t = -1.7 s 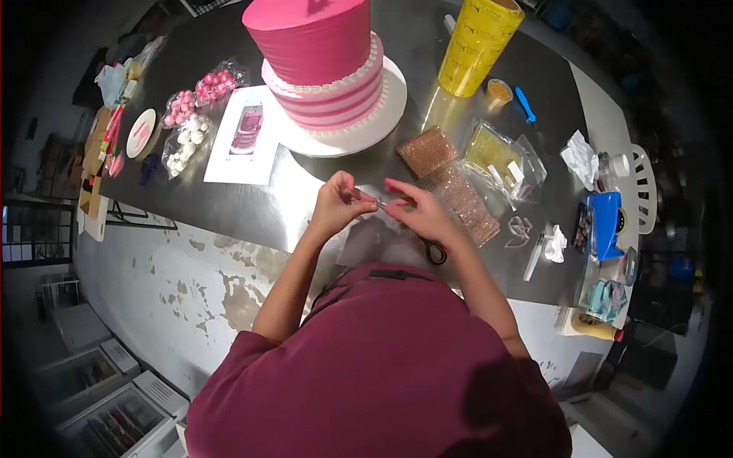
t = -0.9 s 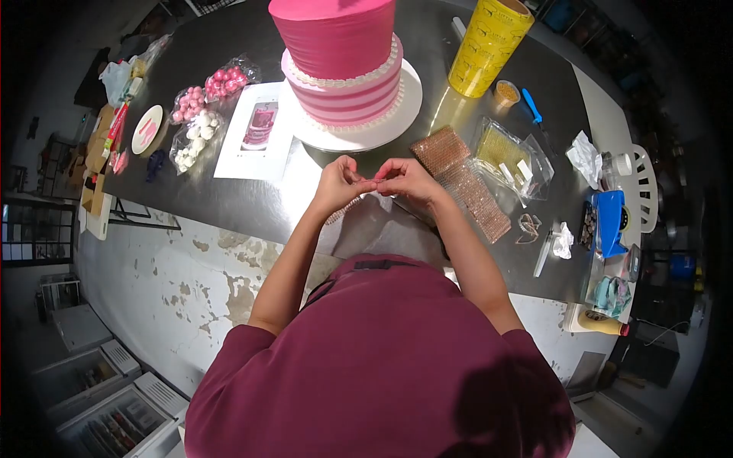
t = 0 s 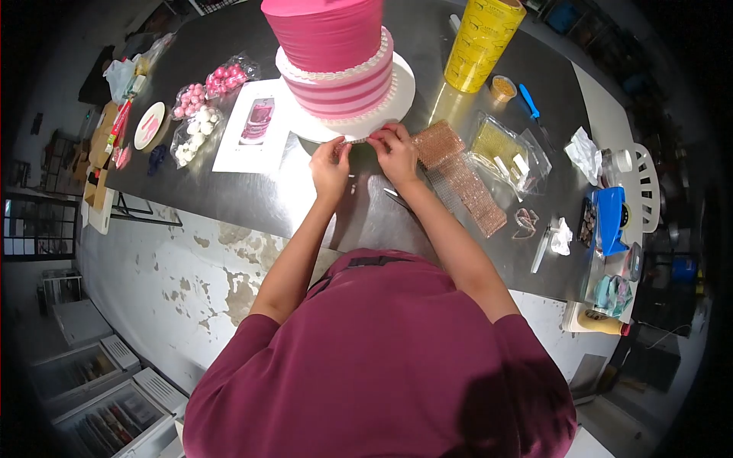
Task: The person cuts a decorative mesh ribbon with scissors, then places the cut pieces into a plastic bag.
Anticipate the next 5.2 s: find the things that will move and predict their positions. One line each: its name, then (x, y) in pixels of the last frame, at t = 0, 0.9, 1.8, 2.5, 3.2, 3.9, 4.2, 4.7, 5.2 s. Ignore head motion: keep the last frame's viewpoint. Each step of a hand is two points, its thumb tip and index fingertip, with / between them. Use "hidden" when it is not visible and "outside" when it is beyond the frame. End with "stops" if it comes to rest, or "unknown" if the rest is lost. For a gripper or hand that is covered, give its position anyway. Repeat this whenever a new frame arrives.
thin rhinestone mesh ribbon strip: (353, 142) (353, 142) (365, 141) (365, 141) (367, 141) (325, 145) (299, 137) (286, 125) (284, 124)
left hand: (348, 145)/(342, 139) (343, 147)/(333, 142) (312, 145)/(311, 141) (306, 144)/(305, 140) (310, 146)/(308, 142) (277, 123)/(272, 120) (271, 104)/(272, 98) (275, 86)/(281, 79) (274, 84)/(279, 78)
right hand: (373, 140)/(375, 136) (374, 139)/(378, 134) (404, 121)/(404, 113) (411, 112)/(409, 106) (412, 108)/(410, 101) (381, 138)/(381, 132) (348, 145)/(344, 142) (319, 145)/(315, 139) (318, 145)/(311, 137)

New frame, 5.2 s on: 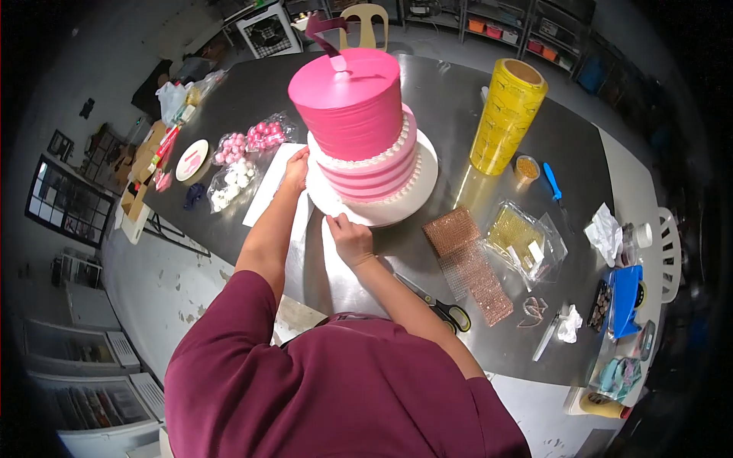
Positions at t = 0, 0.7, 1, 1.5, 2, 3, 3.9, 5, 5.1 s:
thin rhinestone mesh ribbon strip: (310, 197) (315, 204) (338, 221) (365, 228) (386, 226) (385, 249) (382, 226) stops
left hand: (307, 153)/(312, 147) (302, 158)/(309, 156) (301, 179)/(304, 174) (311, 205)/(306, 197) (333, 223)/(316, 211) (362, 247)/(347, 231) (324, 227)/(322, 220) (325, 217)/(317, 215) (324, 217)/(316, 214)
right hand: (337, 225)/(331, 217) (348, 228)/(346, 226) (384, 228)/(380, 224) (428, 198)/(429, 192) (440, 180)/(438, 173) (432, 197)/(433, 194) (447, 188)/(447, 189) (440, 179)/(437, 178) (439, 180)/(437, 178)

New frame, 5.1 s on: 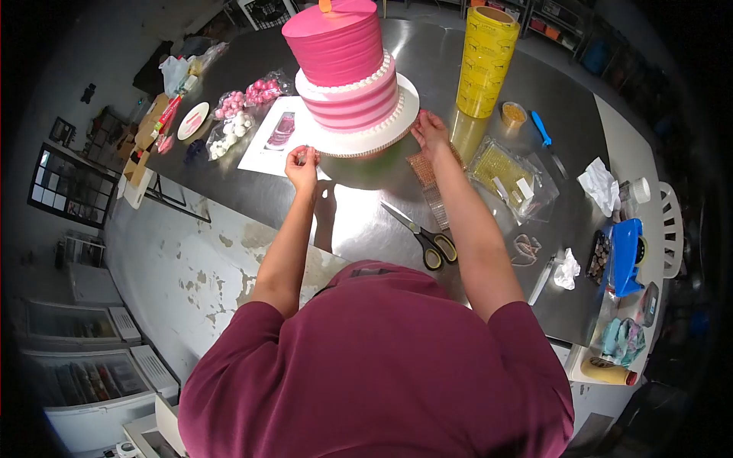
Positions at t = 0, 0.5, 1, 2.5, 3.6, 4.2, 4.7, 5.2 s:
thin rhinestone mesh ribbon strip: (369, 153) (371, 155) (368, 155) (365, 158) (361, 160) (359, 160) (355, 161) (353, 160)
left hand: (311, 147)/(304, 146) (312, 150)/(293, 151) (307, 146)/(293, 149) (299, 134)/(296, 133) (296, 127)/(292, 119) (293, 126)/(294, 123) (295, 117)/(294, 117) (295, 117)/(295, 115)

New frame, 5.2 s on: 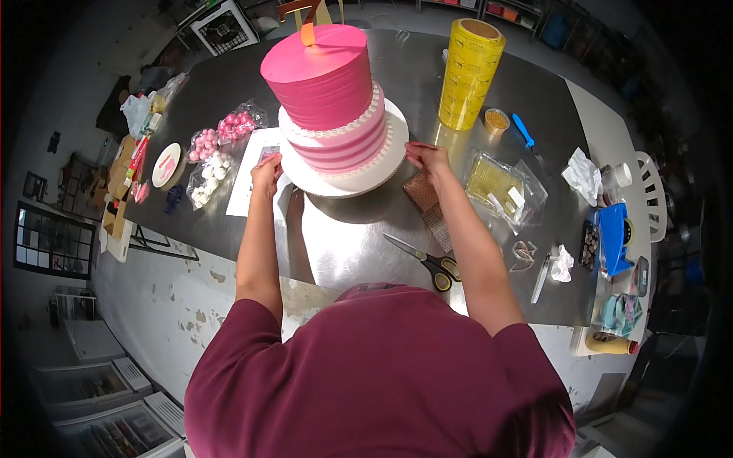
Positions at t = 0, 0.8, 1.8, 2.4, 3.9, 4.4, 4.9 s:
left hand: (279, 155)/(278, 154) (280, 155)/(280, 153) (281, 152)/(279, 151) (281, 155)/(281, 153) (293, 182)/(279, 156) stops
right hand: (408, 145)/(408, 144) (407, 142)/(407, 142) (407, 145)/(409, 143) (409, 154)/(408, 145) (392, 168)/(409, 146) stops

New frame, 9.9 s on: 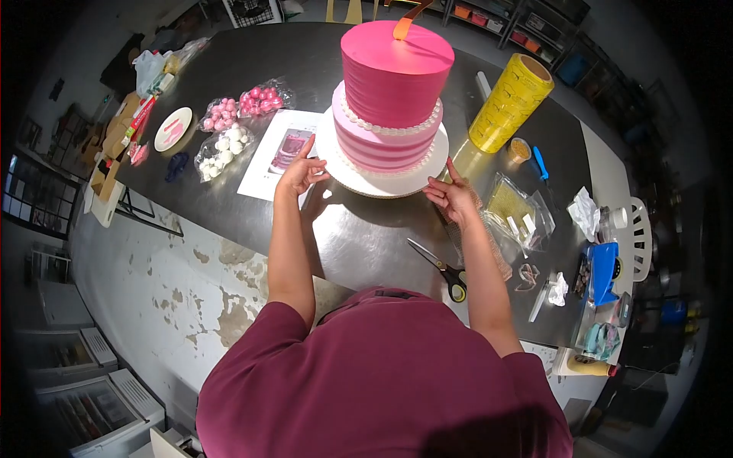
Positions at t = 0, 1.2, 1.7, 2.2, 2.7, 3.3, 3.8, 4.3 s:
left hand: (324, 163)/(313, 138) (326, 166)/(314, 144) (324, 163)/(314, 144) (340, 178)/(313, 164) (344, 181)/(320, 163) (320, 162)/(315, 154) (316, 155)/(315, 151) (313, 155)/(312, 149)
right hand: (433, 181)/(448, 162) (433, 179)/(446, 164) (432, 181)/(446, 167) (443, 165)/(447, 151) (445, 161)/(447, 148) (443, 168)/(447, 154) (445, 165)/(447, 153) (448, 163)/(447, 152)

